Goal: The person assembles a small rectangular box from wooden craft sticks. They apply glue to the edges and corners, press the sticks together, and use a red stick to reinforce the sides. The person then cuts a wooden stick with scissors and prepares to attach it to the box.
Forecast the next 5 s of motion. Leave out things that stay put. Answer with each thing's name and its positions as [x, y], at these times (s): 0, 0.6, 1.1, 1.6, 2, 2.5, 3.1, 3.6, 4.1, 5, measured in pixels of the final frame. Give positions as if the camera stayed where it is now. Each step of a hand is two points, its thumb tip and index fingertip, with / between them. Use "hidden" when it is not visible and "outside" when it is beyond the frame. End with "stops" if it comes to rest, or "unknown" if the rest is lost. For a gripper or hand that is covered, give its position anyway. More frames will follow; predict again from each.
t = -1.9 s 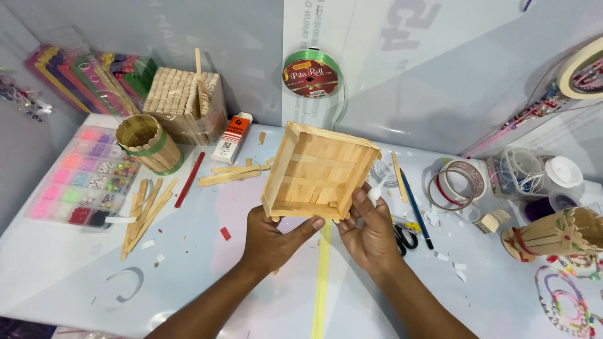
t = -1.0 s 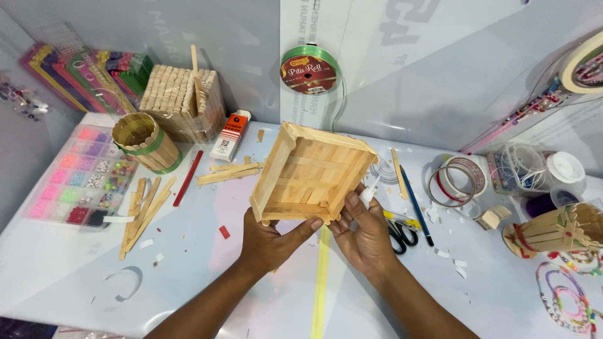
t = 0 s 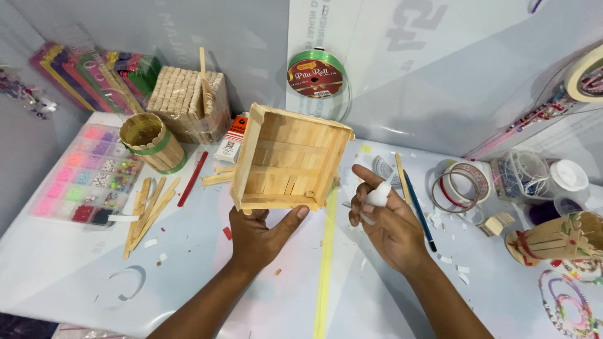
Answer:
wooden craft stick box: [290, 158] [293, 172] [294, 172] [296, 173] [297, 173] [295, 171] [280, 151] [287, 159] [288, 158] [283, 154]
small white glue bottle: [379, 196] [360, 219] [357, 220] [358, 220] [358, 221] [357, 220] [374, 213] [367, 210] [370, 209] [352, 218]
left hand: [301, 213]/[283, 178] [310, 212]/[296, 198] [310, 212]/[294, 199] [311, 212]/[293, 198] [311, 213]/[298, 199] [311, 213]/[296, 196] [295, 201]/[289, 208] [298, 209]/[288, 206] [299, 212]/[284, 217] [294, 205]/[291, 202]
right hand: [366, 211]/[359, 169] [354, 227]/[357, 209] [354, 229]/[356, 209] [353, 229]/[354, 211] [352, 230]/[353, 208] [352, 230]/[352, 209] [371, 223]/[372, 204] [367, 219]/[370, 205] [368, 221]/[373, 204] [330, 226]/[334, 215]

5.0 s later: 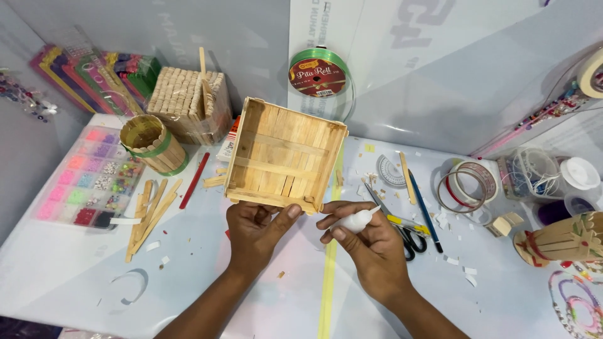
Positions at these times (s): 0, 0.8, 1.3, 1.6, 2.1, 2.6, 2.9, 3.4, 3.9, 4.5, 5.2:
wooden craft stick box: [285, 156] [287, 161] [289, 157] [294, 159] [308, 166] [316, 172] [316, 172] [327, 189] [334, 200] [338, 160] [317, 162]
small white glue bottle: [356, 221] [358, 222] [361, 216] [368, 203] [379, 187] [384, 183] [393, 181] [406, 177] [394, 182] [394, 174] [374, 185]
left hand: [297, 209]/[294, 205] [302, 211]/[282, 206] [304, 212]/[296, 217] [307, 213]/[300, 210] [315, 218]/[309, 214] [318, 223]/[311, 222] [311, 221]/[304, 218] [300, 217]/[311, 206] [304, 221]/[304, 225] [314, 224]/[312, 188] [317, 215]/[314, 199]
right hand: [334, 230]/[338, 219] [337, 231]/[339, 219] [341, 223]/[341, 213] [349, 207]/[348, 198] [361, 187]/[357, 174] [364, 182]/[363, 176] [375, 183]/[373, 179] [388, 180]/[381, 175] [374, 186]/[367, 173] [376, 171]/[371, 157] [354, 187]/[347, 166]

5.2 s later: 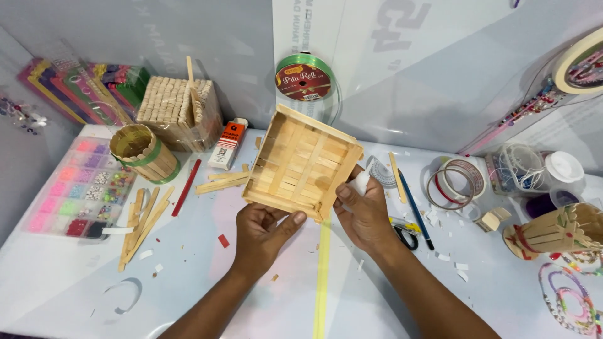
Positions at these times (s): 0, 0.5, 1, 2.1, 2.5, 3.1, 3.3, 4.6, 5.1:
wooden craft stick box: [302, 164] [288, 156] [284, 159] [282, 182] [283, 176] [281, 160] [280, 160] [273, 174] [292, 194]
small white glue bottle: [359, 185] [350, 188] [354, 193] [351, 223] [348, 223] [344, 202] [341, 202] [346, 212] [349, 226]
left hand: [304, 216]/[301, 200] [289, 203]/[287, 187] [283, 216]/[275, 198] [288, 224]/[275, 203] [290, 225]/[279, 213] [279, 195]/[278, 201] [276, 192]/[276, 200] [286, 217]/[273, 196] [302, 227]/[273, 212]
right hand: [339, 187]/[333, 167] [321, 191]/[320, 172] [330, 190]/[328, 175] [343, 233]/[332, 218] [339, 231]/[328, 218] [325, 205]/[323, 193] [320, 203]/[317, 191] [338, 218]/[334, 189] [341, 236]/[341, 213]

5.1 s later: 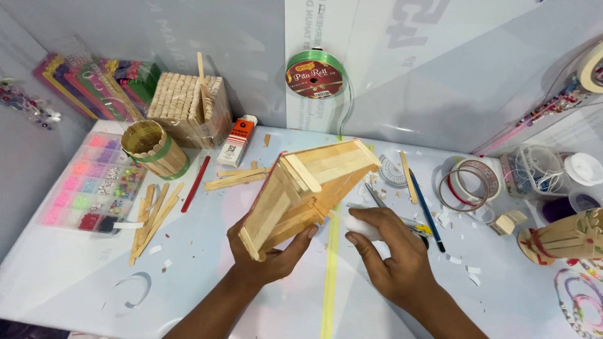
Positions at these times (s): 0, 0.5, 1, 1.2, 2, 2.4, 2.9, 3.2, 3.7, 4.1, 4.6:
wooden craft stick box: [303, 193] [306, 196] [307, 195] [307, 196] [303, 192] [292, 187] [284, 183] [284, 185] [257, 157] [253, 151] [258, 152]
small white glue bottle: [361, 227] [361, 236] [360, 238] [359, 237] [361, 237] [373, 227] [366, 217] [360, 227] [365, 225] [361, 222] [358, 215]
left hand: [312, 227]/[284, 211] [314, 227]/[284, 209] [315, 226]/[283, 204] [316, 226]/[281, 211] [313, 226]/[281, 204] [302, 224]/[285, 205] [297, 228]/[282, 205] [298, 228]/[288, 211] [284, 211]/[265, 219] [273, 205]/[248, 226] [277, 206]/[253, 228]
right hand: [352, 237]/[353, 213] [350, 243]/[355, 220] [348, 244]/[351, 219] [347, 242]/[351, 218] [348, 239]/[354, 218] [373, 236]/[375, 221] [349, 227]/[347, 217] [342, 237]/[346, 224] [347, 234]/[349, 223] [342, 233]/[343, 218] [336, 216]/[334, 209]

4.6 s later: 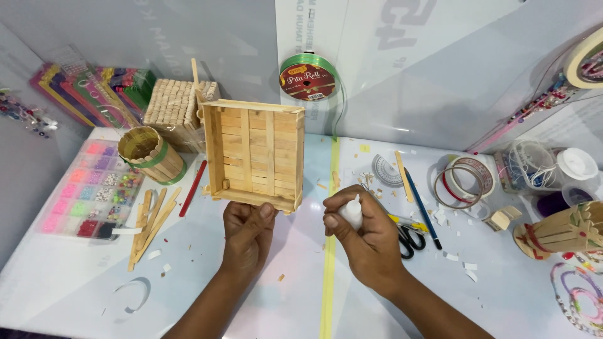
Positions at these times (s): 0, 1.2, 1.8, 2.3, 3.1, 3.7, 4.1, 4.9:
wooden craft stick box: [253, 154] [310, 177] [326, 188] [315, 231] [311, 249] [321, 259] [325, 236] [340, 221]
small white glue bottle: [351, 214] [383, 183] [390, 180] [376, 207] [406, 184] [408, 192] [411, 198] [404, 213]
left hand: [272, 207]/[250, 230] [315, 229]/[310, 206] [318, 244]/[320, 216] [265, 178]/[282, 164] [302, 212]/[312, 177] [308, 224]/[320, 192] [303, 210]/[308, 168] [300, 200]/[304, 170]
right hand: [330, 215]/[328, 209] [363, 179]/[363, 180] [374, 178]/[376, 193] [354, 212]/[358, 216] [398, 185]/[373, 177] [388, 196]/[377, 185] [395, 197]/[380, 195] [381, 220]/[386, 211]

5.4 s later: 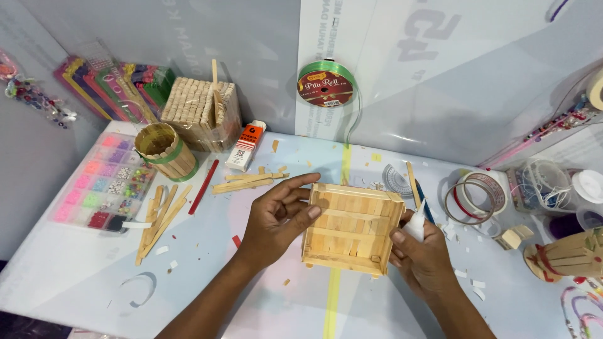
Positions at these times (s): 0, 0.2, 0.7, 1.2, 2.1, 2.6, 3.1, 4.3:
wooden craft stick box: [351, 229] [353, 228] [356, 212] [352, 204] [323, 165] [315, 157] [294, 143] [306, 157]
small white glue bottle: [415, 225] [415, 225] [425, 213] [427, 207] [416, 229] [367, 231] [356, 225] [350, 228]
left hand: [318, 210]/[318, 178] [317, 209]/[317, 175] [323, 224]/[324, 188] [316, 223]/[316, 185] [303, 213]/[288, 180] [296, 203]/[277, 195] [275, 183]/[271, 167] [296, 210]/[272, 177]
right hand: [391, 234]/[397, 222] [393, 233]/[397, 220] [399, 220]/[399, 203] [398, 218]/[394, 197] [403, 238]/[406, 225] [358, 240]/[358, 215] [346, 234]/[345, 217] [342, 235]/[343, 213]

